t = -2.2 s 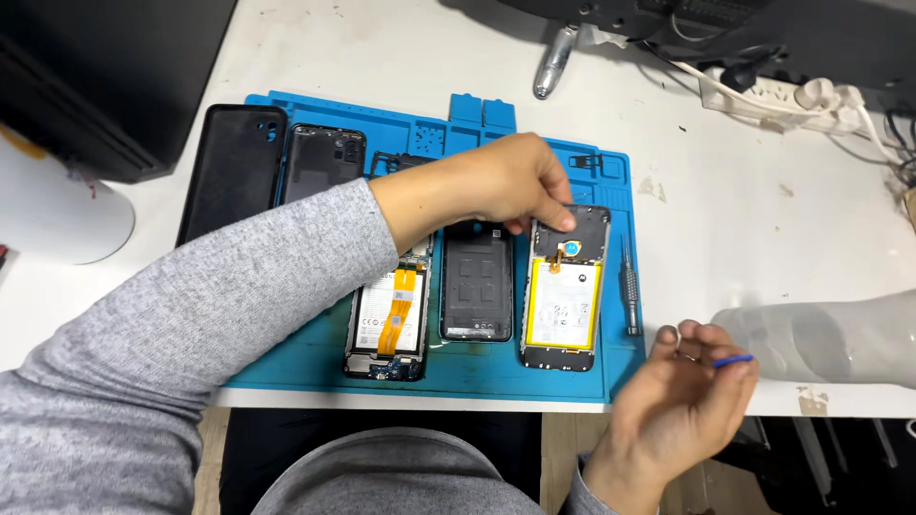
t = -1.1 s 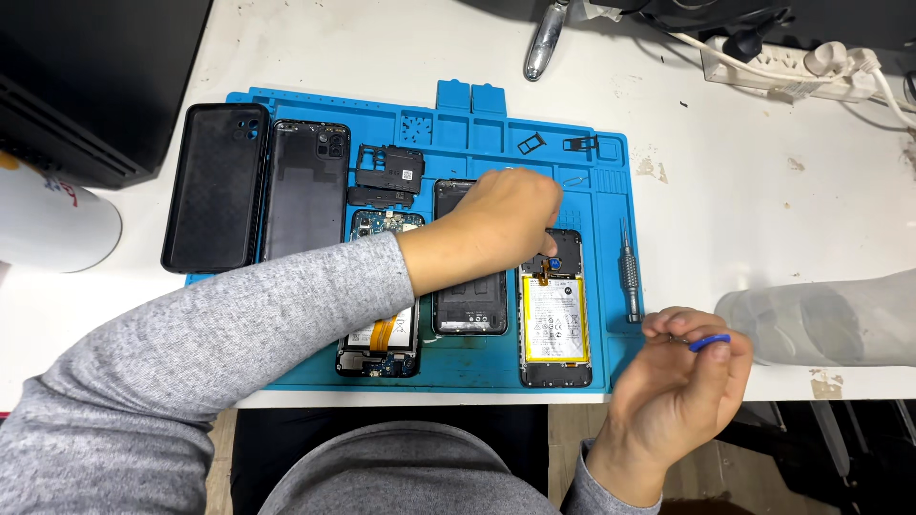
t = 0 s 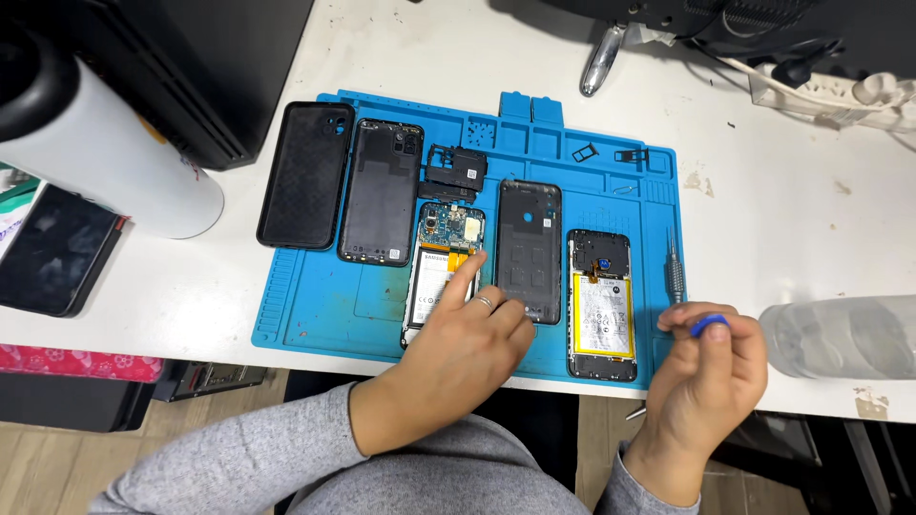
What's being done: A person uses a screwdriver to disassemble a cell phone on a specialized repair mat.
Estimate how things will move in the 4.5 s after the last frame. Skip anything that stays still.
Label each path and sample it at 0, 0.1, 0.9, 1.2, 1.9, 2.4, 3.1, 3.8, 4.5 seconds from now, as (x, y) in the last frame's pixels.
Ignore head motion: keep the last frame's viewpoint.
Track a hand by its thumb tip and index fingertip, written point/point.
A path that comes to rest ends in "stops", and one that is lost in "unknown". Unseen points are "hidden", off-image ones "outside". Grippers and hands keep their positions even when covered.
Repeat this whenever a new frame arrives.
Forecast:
blue plastic pry pick: (708, 325) (707, 326) (699, 320) (693, 319) (703, 338) (671, 361) (674, 358) (678, 355) hidden
gray precision screwdriver: (674, 275) (674, 275) (674, 275) (674, 275) (674, 275) (674, 275) (682, 267) (765, 288) (651, 351)
left hand: (506, 321)/(509, 337) (502, 324)/(506, 341) (397, 281)/(406, 273) (402, 282)/(412, 269) (400, 286)/(410, 270) (404, 287)/(412, 270) (414, 295)/(421, 271) (416, 289)/(420, 278) (539, 393)/(558, 373)
right hand: (717, 325)/(706, 324) (715, 322)/(702, 324) (704, 316)/(701, 312) (691, 313)/(708, 293) (714, 338)/(716, 331) (672, 364)/(682, 363) (672, 284)/(691, 296) (761, 300)/(785, 292) (646, 357)/(641, 347)

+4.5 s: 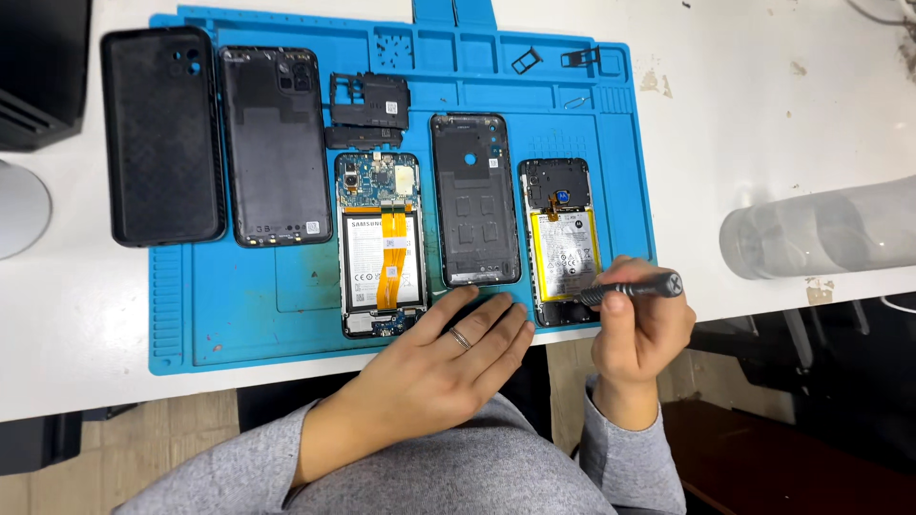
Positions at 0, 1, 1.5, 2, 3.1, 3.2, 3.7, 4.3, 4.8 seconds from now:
gray precision screwdriver: (623, 290) (617, 299) (605, 293) (602, 295) (589, 309) (592, 308) (605, 314) (600, 293) (611, 282)
left hand: (509, 359)/(526, 331) (512, 352)/(522, 329) (503, 353)/(517, 332) (504, 346)/(516, 328) (494, 348)/(512, 330) (494, 346)/(512, 328) (496, 350)/(512, 332) (506, 339)/(500, 277) (536, 363)/(553, 260)
right hand: (616, 294)/(609, 282) (609, 305)/(607, 288) (613, 301)/(607, 264) (593, 292)/(603, 286) (573, 310)/(583, 305) (578, 309)/(582, 294) (577, 298)/(617, 294) (597, 294)/(638, 279) (599, 287)/(634, 266)

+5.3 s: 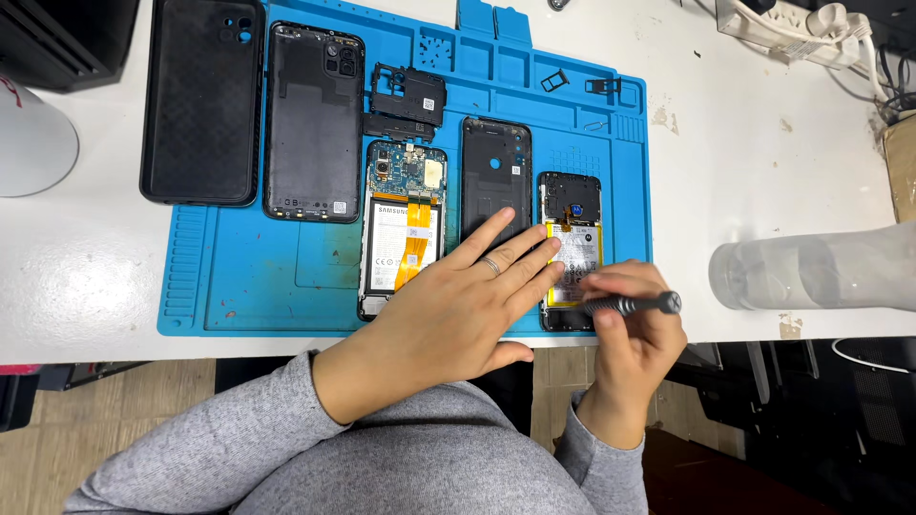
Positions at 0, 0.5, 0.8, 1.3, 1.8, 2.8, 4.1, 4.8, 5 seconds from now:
gray precision screwdriver: (625, 305) (623, 305) (620, 305) (617, 305) (667, 314) (635, 313) (637, 308) (635, 308) (636, 317)
right hand: (603, 305)/(594, 283) (609, 315)/(610, 299) (613, 311)/(621, 292) (614, 310)/(621, 295) (659, 305)/(658, 303) (615, 303)/(617, 304) (619, 302)/(650, 304) (639, 311)/(649, 309) (618, 310)/(634, 319)

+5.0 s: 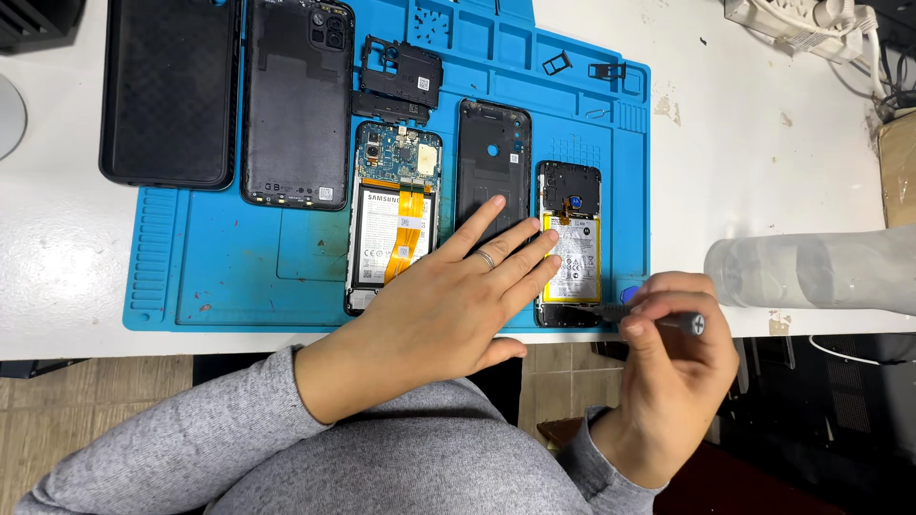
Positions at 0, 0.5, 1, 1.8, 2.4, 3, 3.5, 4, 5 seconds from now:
gray precision screwdriver: (644, 316) (645, 317) (646, 318) (646, 304) (671, 315) (662, 308) (650, 313) (655, 302) (662, 311)
right hand: (626, 309)/(641, 319) (626, 307)/(636, 319) (628, 308)/(632, 316) (628, 301)/(650, 300) (665, 307)/(686, 309) (650, 299)/(669, 304) (648, 315)/(628, 307) (650, 308)/(652, 297) (638, 310)/(651, 308)

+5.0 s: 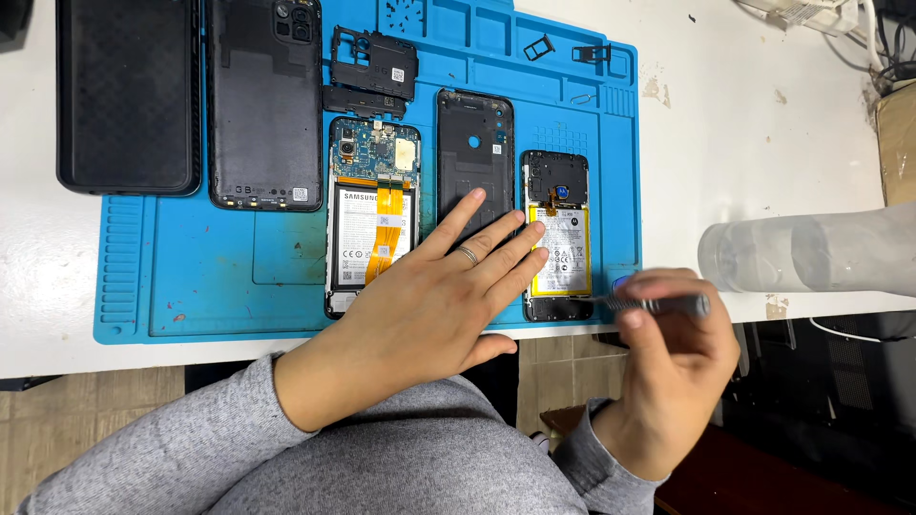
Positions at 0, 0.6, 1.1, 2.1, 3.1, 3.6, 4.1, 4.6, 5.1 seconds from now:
gray precision screwdriver: (648, 303) (653, 300) (653, 296) (692, 300) (674, 295) (665, 290) (661, 295) (674, 309) (658, 301)
right hand: (623, 303)/(637, 301) (635, 282)/(642, 277) (635, 284)/(637, 290) (693, 290)/(703, 288) (660, 286)/(668, 286) (668, 298)/(660, 271) (651, 301)/(656, 280) (652, 309)/(652, 300) (637, 298)/(645, 293)

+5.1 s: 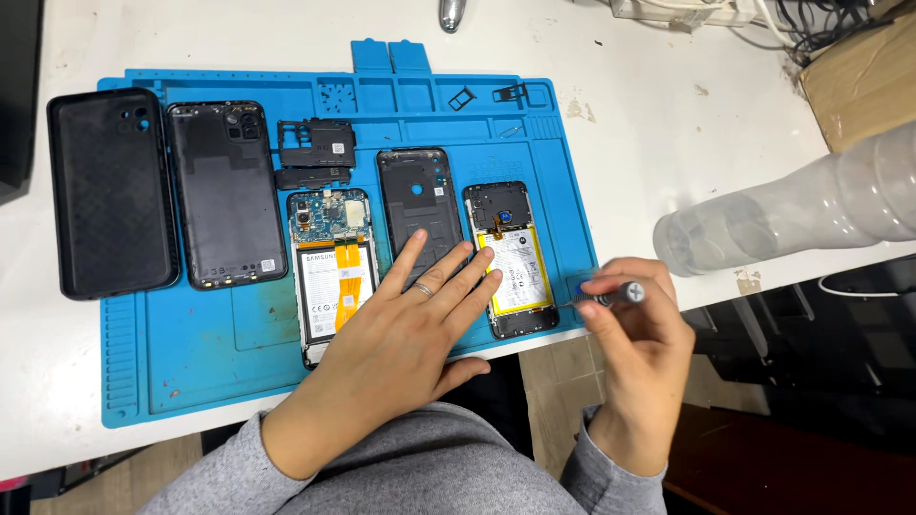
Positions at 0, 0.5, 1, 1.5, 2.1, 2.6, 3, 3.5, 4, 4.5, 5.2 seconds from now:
gray precision screwdriver: (601, 298) (621, 296) (615, 293) (637, 316) (628, 317) (624, 319) (611, 319) (610, 312) (606, 312) (610, 315) (600, 324)
right hand: (582, 299)/(589, 293) (589, 287)/(621, 282) (589, 296)/(595, 281) (624, 312)/(642, 307) (612, 311)/(631, 310) (607, 314)/(624, 314) (602, 325)/(595, 315) (610, 316)/(599, 277) (615, 308)/(600, 305) (608, 316)/(619, 309) (590, 326)/(582, 312)

